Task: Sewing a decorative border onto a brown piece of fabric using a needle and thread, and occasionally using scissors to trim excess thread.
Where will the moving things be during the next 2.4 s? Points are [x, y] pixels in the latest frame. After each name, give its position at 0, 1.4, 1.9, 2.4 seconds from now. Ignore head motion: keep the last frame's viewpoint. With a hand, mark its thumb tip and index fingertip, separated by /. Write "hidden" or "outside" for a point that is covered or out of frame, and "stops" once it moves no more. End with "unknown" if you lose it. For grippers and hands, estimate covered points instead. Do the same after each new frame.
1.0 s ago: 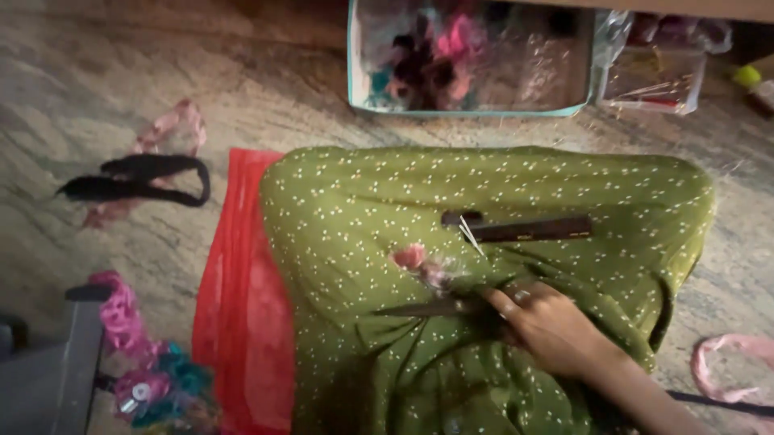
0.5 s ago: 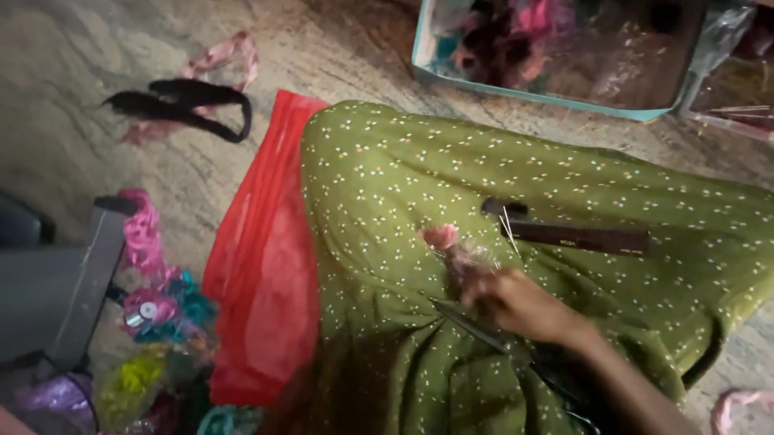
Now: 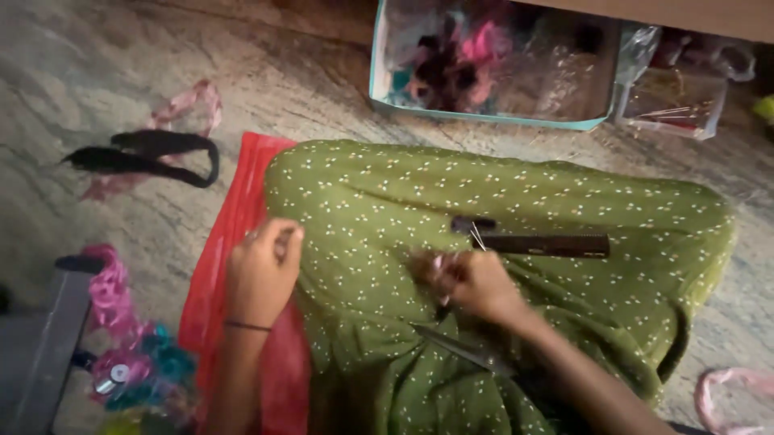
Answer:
pink thread tassel: [420, 263] [423, 215] [328, 191] [340, 186]
pink thread tassel: [443, 271] [440, 240] [436, 237] [432, 233]
left hand: [301, 231]/[296, 228] [407, 220]/[403, 217] [314, 220]/[305, 214] [302, 213]/[292, 199]
right hand: [437, 274]/[440, 276] [464, 241]/[462, 234] [398, 225]/[395, 218] [412, 191]/[410, 184]

